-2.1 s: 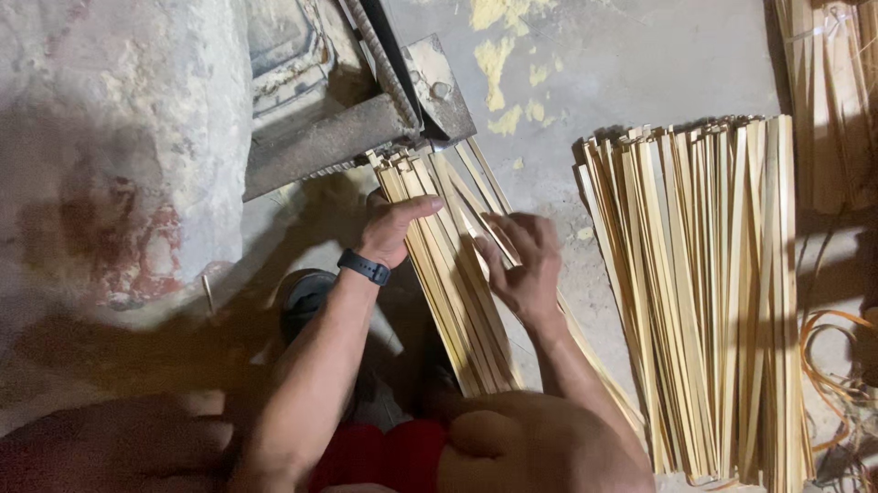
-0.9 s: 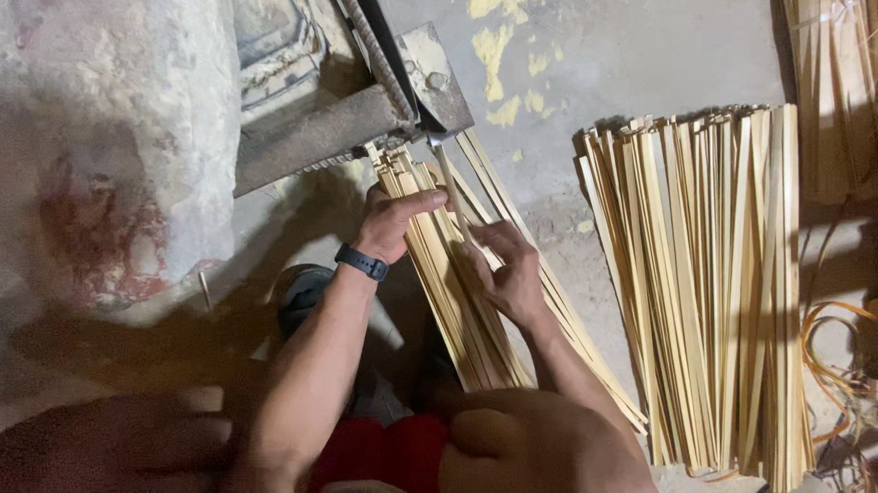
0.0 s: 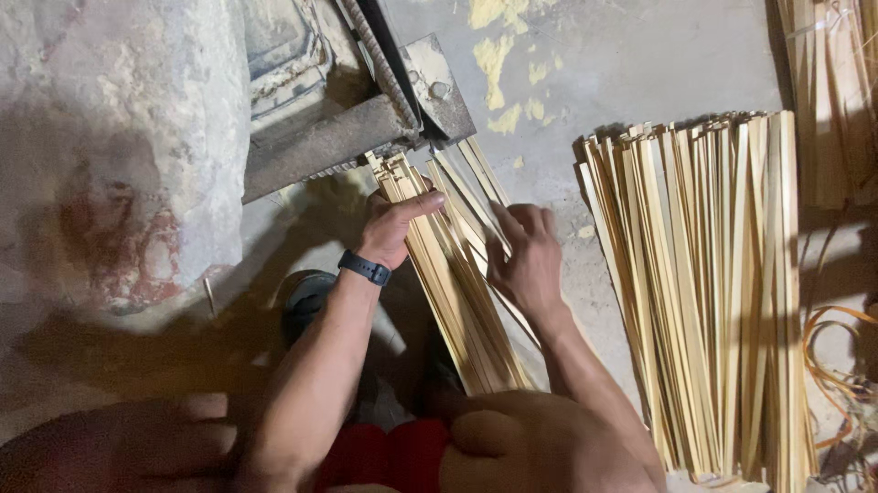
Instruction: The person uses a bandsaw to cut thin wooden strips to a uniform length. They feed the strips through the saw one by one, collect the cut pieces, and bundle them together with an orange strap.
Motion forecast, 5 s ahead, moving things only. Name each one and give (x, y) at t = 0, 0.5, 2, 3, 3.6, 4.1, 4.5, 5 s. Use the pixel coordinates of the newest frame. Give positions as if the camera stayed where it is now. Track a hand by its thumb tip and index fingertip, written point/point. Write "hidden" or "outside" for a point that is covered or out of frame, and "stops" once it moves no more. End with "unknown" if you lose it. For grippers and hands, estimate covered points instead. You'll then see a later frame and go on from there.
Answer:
thin wooden strip: hidden hidden hidden hidden hidden (496, 259) (511, 269) hidden
left hand: (437, 200)/(439, 191) (430, 205)/(433, 190) (444, 208)/(447, 195) (441, 203)/(444, 194) (433, 196)/(441, 187) (438, 211)/(444, 186) (442, 205)/(416, 181) (433, 214)/(439, 183)
right hand: (489, 224)/(490, 209) (451, 185)/(449, 168) (473, 250)/(467, 251) (488, 218)/(486, 194) (463, 190)/(457, 168) (471, 204)/(466, 190) (484, 209)/(482, 183) (472, 200)/(469, 178)

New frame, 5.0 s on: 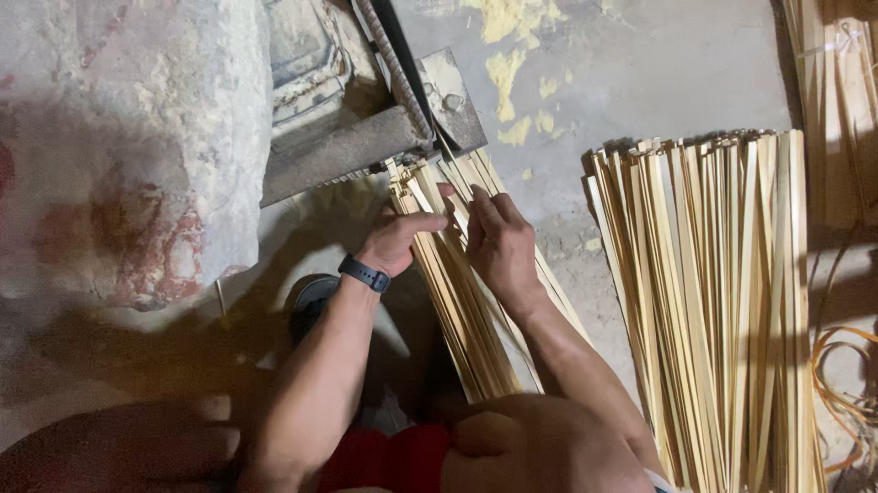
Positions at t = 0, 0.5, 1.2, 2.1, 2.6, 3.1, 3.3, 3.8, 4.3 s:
left hand: (439, 221)/(445, 192) (453, 215)/(453, 203) (449, 219)/(447, 198) (451, 214)/(453, 202) (439, 211)/(442, 209) (436, 213)/(421, 198) (442, 212)/(445, 203) stops
right hand: (477, 209)/(474, 187) (493, 253)/(495, 233) (485, 215)/(480, 208) (481, 255)/(477, 246) (503, 249)/(501, 236) (466, 190)/(461, 191) (478, 204)/(472, 195) (479, 216)/(475, 200) (499, 255)/(501, 233)

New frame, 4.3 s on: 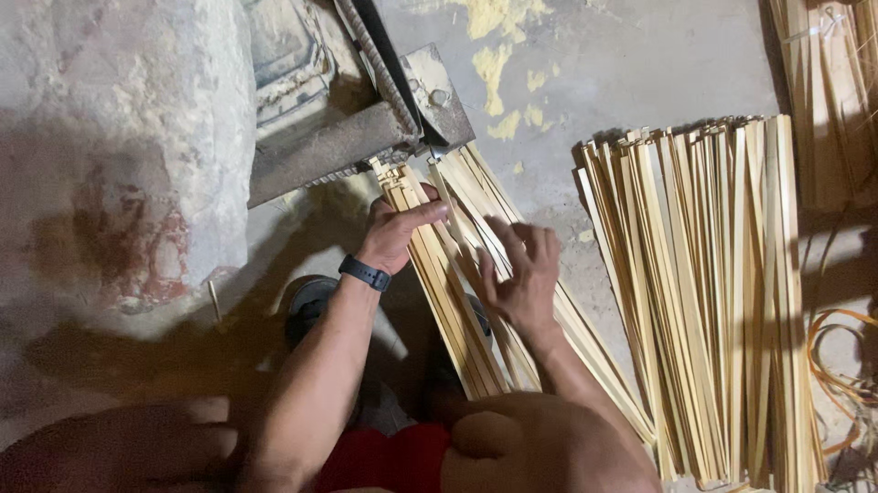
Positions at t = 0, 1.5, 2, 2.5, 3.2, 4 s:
right hand: (489, 247)/(489, 225) (454, 193)/(453, 173) (471, 211)/(469, 198) (476, 254)/(486, 228) (488, 230)/(485, 209) (479, 224)/(479, 208)

